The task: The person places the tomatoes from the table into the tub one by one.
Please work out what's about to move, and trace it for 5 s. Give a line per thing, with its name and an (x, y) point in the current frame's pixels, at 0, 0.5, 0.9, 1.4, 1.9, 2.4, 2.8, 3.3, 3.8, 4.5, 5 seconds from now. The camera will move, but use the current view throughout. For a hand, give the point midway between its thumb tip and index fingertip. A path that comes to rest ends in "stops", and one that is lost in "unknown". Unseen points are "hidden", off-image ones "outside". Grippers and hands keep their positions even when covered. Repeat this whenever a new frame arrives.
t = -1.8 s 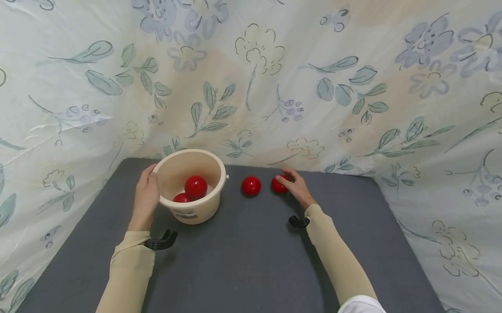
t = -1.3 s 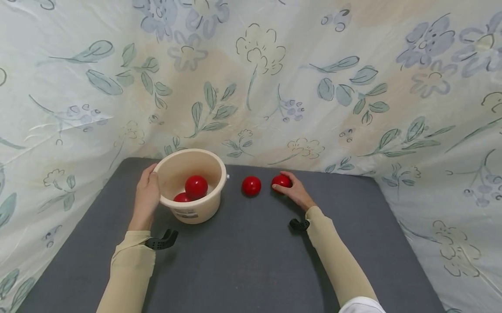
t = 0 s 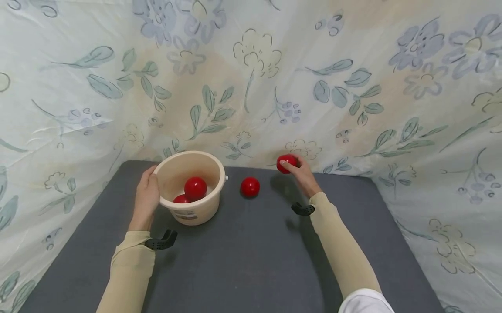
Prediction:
red tomato: (288, 163) (289, 141) (280, 127) (250, 120) (219, 129) (201, 148) (194, 161) (192, 168) (188, 180) (185, 199) (185, 199)
right hand: (286, 157) (287, 134) (278, 119) (247, 113) (216, 123) (196, 143) (189, 156) (185, 164) (180, 178) (195, 152) (233, 133)

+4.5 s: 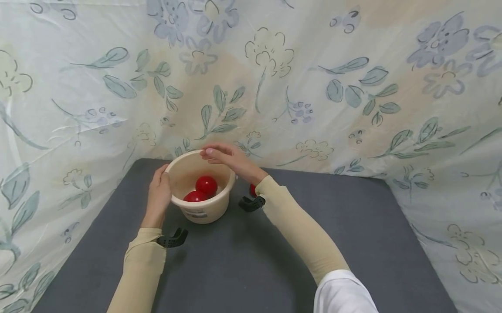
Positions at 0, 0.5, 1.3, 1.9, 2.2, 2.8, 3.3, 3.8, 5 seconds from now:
red tomato: (255, 189) (255, 189) (255, 189) (255, 189) (255, 189) (259, 187) (262, 184) (268, 157) (224, 144)
right hand: (205, 152) (243, 132) (274, 152) (272, 168) (270, 174) (261, 181) (265, 177) (272, 150) (228, 136)

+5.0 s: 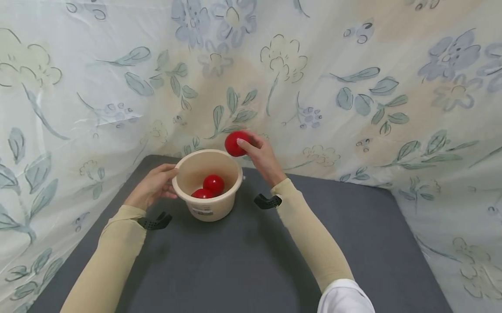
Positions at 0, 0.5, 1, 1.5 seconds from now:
red tomato: (238, 143) (221, 159) (225, 183) (225, 183)
right hand: (240, 137) (221, 152) (225, 150) (246, 148)

